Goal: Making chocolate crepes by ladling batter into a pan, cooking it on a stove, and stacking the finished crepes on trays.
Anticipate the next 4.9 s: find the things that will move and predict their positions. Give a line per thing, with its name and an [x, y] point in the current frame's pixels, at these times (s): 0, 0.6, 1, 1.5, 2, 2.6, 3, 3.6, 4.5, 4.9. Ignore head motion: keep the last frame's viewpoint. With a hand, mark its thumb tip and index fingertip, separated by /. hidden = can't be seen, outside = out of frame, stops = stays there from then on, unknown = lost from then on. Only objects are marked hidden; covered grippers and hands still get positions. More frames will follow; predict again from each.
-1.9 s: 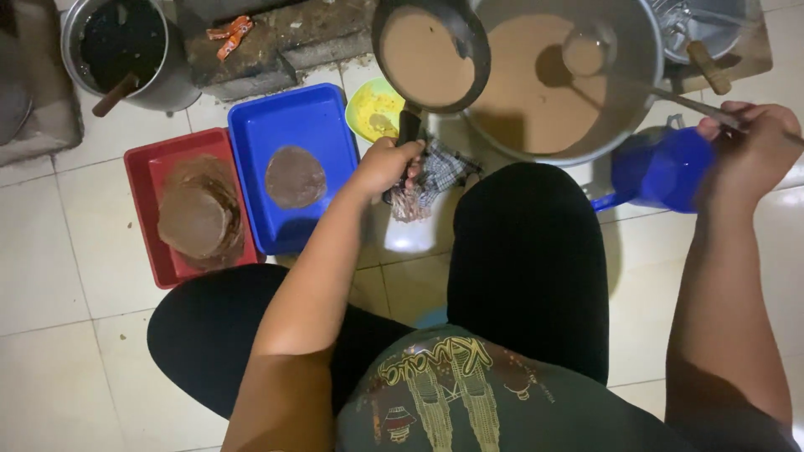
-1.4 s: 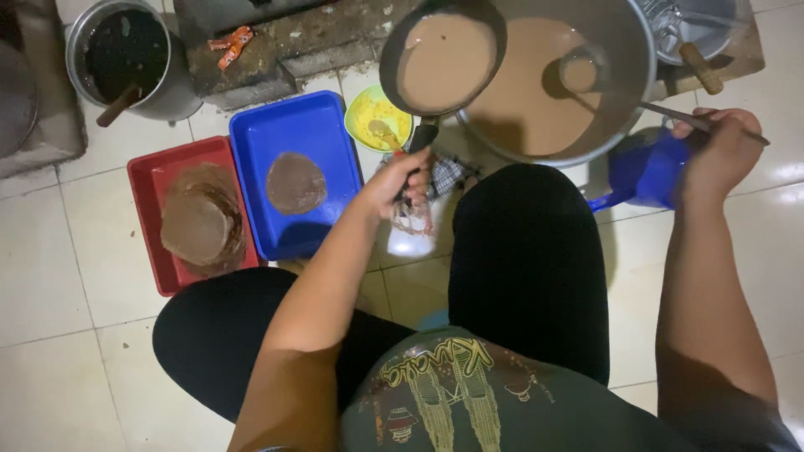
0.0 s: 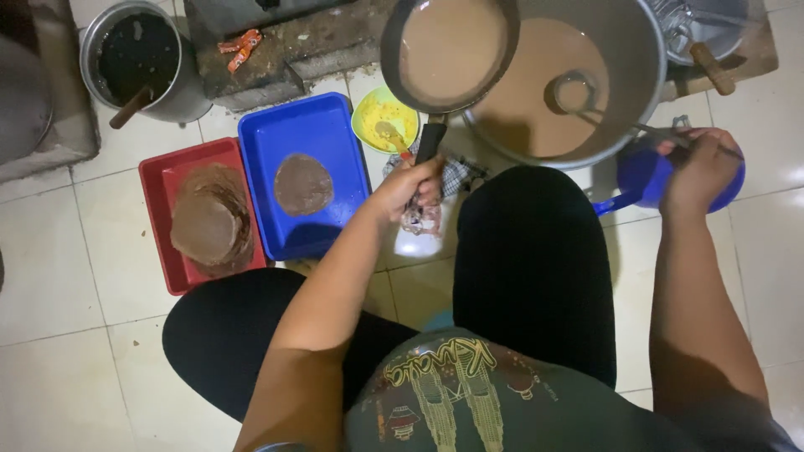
black frying pan with brownish rag on handle: [450, 53] [409, 43] [412, 85] [416, 70] [373, 38] [369, 38] [370, 35] [391, 28] outside hidden
long metal ladle: [634, 124] [617, 130] [611, 138] [599, 134] [581, 130] [582, 125] [568, 110] [569, 103] [552, 162] [552, 162]
left hand: [439, 158]/[428, 176] [410, 139]/[406, 160] [394, 156]/[394, 173] [410, 169]/[405, 189] [401, 151]/[402, 160] [391, 147]/[386, 159] [393, 152]/[387, 166] [405, 141]/[401, 152] [444, 137]/[442, 115] [332, 339]/[329, 293]
right hand: [707, 135]/[694, 134] [691, 135]/[677, 139] [664, 140]/[652, 142] [654, 144]/[655, 142] [640, 153]/[645, 146] [622, 150]/[631, 145] [578, 122]/[595, 114] [566, 110]/[583, 91] [524, 63]/[516, 63] outside

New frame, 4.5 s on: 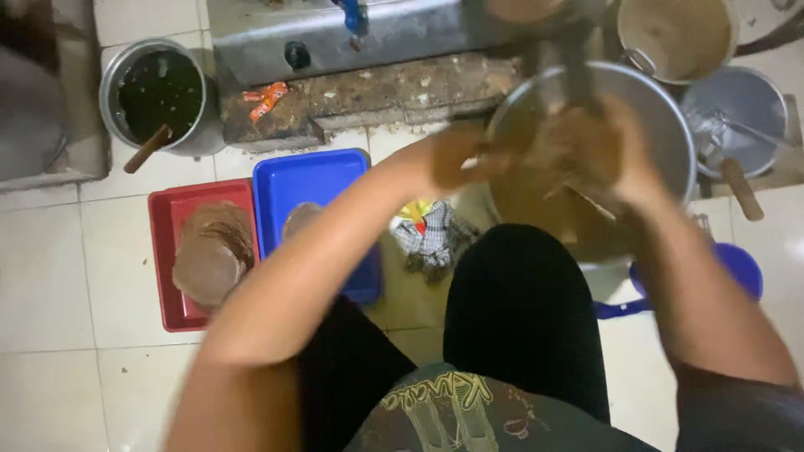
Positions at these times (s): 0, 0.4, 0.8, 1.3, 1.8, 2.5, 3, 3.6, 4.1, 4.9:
black frying pan with blue cloth on handle: [348, 6] [348, 6] [348, 6] [348, 6] [348, 6] [315, 35] [325, 125] [332, 158] [321, 139] [307, 145]
left hand: [498, 169]/[494, 151] [375, 340]/[373, 299] [356, 311]/[347, 273] [364, 314]/[353, 273] [346, 334]/[335, 290] [333, 356]/[323, 305] [348, 368]/[348, 313] [356, 392]/[361, 340] [371, 390]/[374, 334] [369, 393]/[371, 335]
right hand: [573, 115]/[563, 115] outside outside/[549, 16] outside/[568, 21] outside [387, 73]/[373, 76] [401, 186]/[401, 185] [402, 203]/[399, 171] [393, 178]/[387, 156] [388, 169]/[380, 146]

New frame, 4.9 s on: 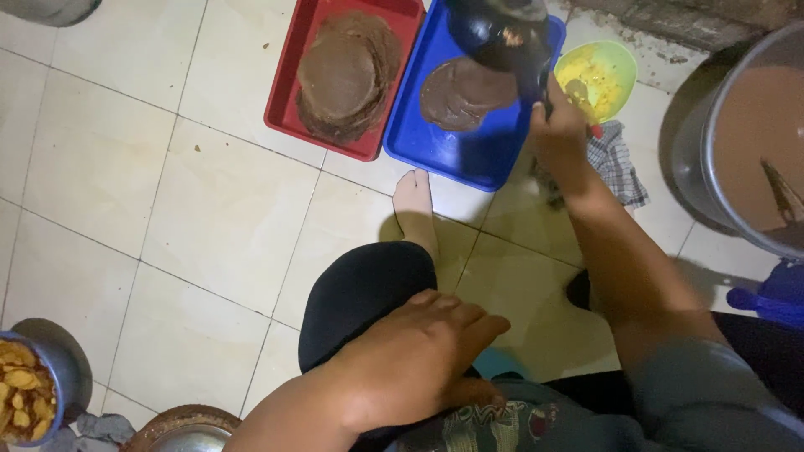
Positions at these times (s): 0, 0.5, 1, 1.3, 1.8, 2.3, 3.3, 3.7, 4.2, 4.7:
black frying pan with blue cloth on handle: [498, 30] outside outside outside outside outside outside outside outside outside
long metal ladle: [784, 191] [784, 191] [784, 191] [784, 191] [784, 191] [784, 191] [784, 191] [784, 191] [784, 191] [795, 219]
basting brush with red-tipped handle: [584, 107] [584, 107] [568, 83] [577, 79] [591, 22] [642, 4] [646, 62] [647, 84] [783, 147] [783, 147]
left hand: [495, 402]/[503, 326] [423, 61]/[434, 89] [394, 111]/[390, 121] [413, 124]/[404, 134] [463, 108]/[453, 111] [491, 109]/[479, 117] [500, 106]/[491, 106] [508, 84]/[496, 65] [691, 98]/[659, 108] [655, 150]/[628, 162]
right hand: [539, 103]/[547, 69] [434, 73]/[440, 66] [544, 122]/[554, 96] [578, 106]/[571, 89] [587, 64]/[577, 49] [604, 61]/[597, 52] [669, 16]/outside [618, 114]/[608, 103] [787, 134]/[802, 124] [787, 237]/outside

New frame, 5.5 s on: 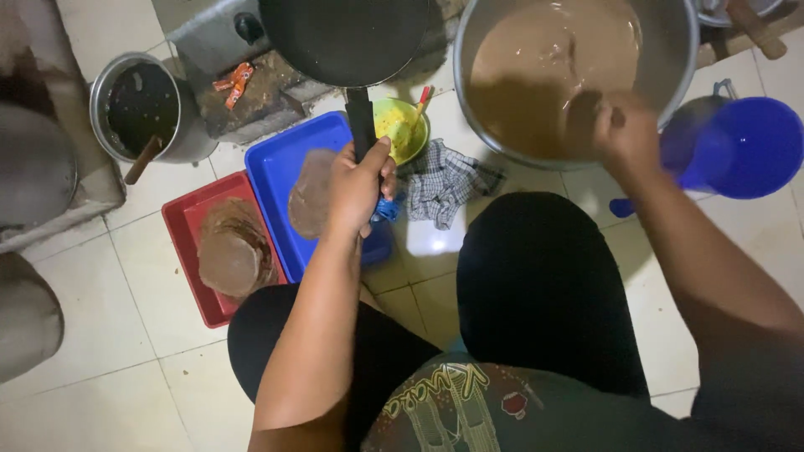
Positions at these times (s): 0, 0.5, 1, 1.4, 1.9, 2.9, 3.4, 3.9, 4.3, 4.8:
black frying pan with blue cloth on handle: [345, 31] [365, 39] [370, 46] [390, 51] [425, 66] [420, 80] [445, 82] [481, 89] [475, 87] [477, 60]
long metal ladle: [585, 90] [571, 106] [559, 101] [584, 118] [629, 90] [652, 88] [668, 62] [559, 64] [584, 48] outside
left hand: [387, 141]/[384, 156] [399, 140]/[396, 151] [400, 139]/[396, 148] [404, 145]/[396, 155] [412, 165]/[397, 161] [414, 169]/[405, 173] [434, 169]/[427, 179] [466, 161]/[456, 172] [462, 162]/[450, 172] [460, 174]/[454, 176]
right hand: [596, 117]/[596, 113] [590, 128]/[589, 119] [580, 125]/[577, 124] [637, 107]/[622, 119] [711, 77]/[683, 92] [759, 75]/[742, 76] [787, 44]/[763, 55] [641, 34]/[616, 54] [660, 26]/[639, 56] outside

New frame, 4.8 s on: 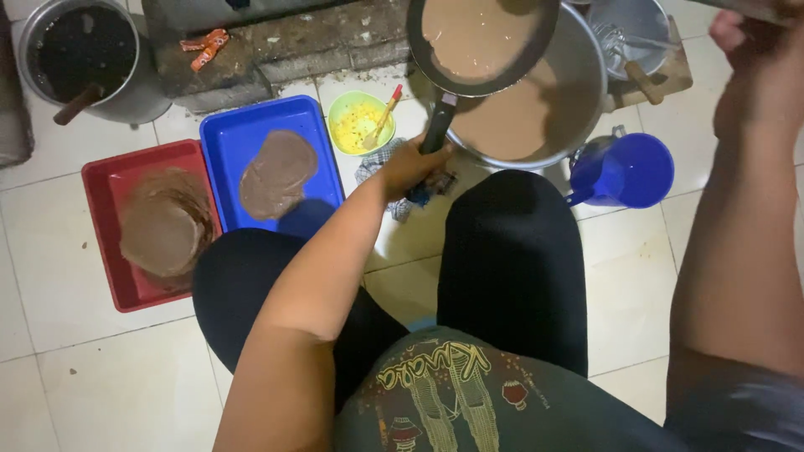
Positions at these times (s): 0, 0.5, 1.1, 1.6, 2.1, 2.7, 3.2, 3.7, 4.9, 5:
black frying pan with blue cloth on handle: [481, 38] [469, 43] [487, 34] [474, 20] [434, 85] [449, 27] [472, 26] [421, 72] [483, 22] [481, 17]
long metal ladle: [741, 6] [634, 99] [581, 131] [566, 131] [553, 128] [542, 144] [534, 143] [570, 137] [559, 153] [559, 153]
left hand: [453, 150]/[445, 152] [433, 146]/[421, 153] [434, 171]/[430, 167] [421, 145]/[406, 145] [374, 183]/[363, 189] [413, 171]/[399, 173] [410, 147]/[396, 141] [395, 151]/[383, 164] [435, 159]/[423, 153] [441, 153]/[426, 149]
right hand: [795, 18]/[749, 21] [705, 104]/[687, 109] [619, 126]/[616, 126] [622, 135]/[617, 135] [610, 138]/[612, 136] [552, 164]/[566, 157] [546, 161]/[551, 152] [577, 160]/[593, 159] [571, 148]/[588, 126] [563, 143]/[572, 128]

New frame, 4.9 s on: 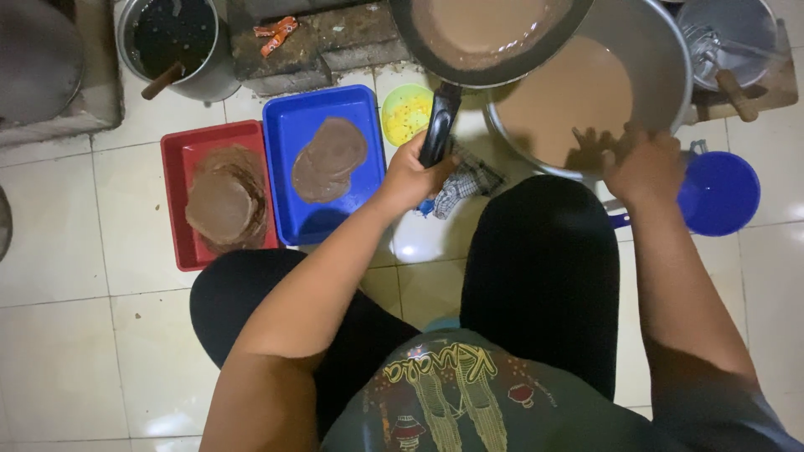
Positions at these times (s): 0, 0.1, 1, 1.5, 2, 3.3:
black frying pan with blue cloth on handle: [487, 28] [483, 23] outside outside outside outside
left hand: [458, 161]/[447, 154] [465, 155]/[449, 151] [405, 162]/[398, 148] [392, 209]/[397, 189] [404, 212]/[404, 185] [527, 446]/[506, 411]
right hand: [605, 156]/[626, 133] [596, 150]/[607, 135] [405, 17]/[397, 31] outside outside [515, 340]/[520, 313]

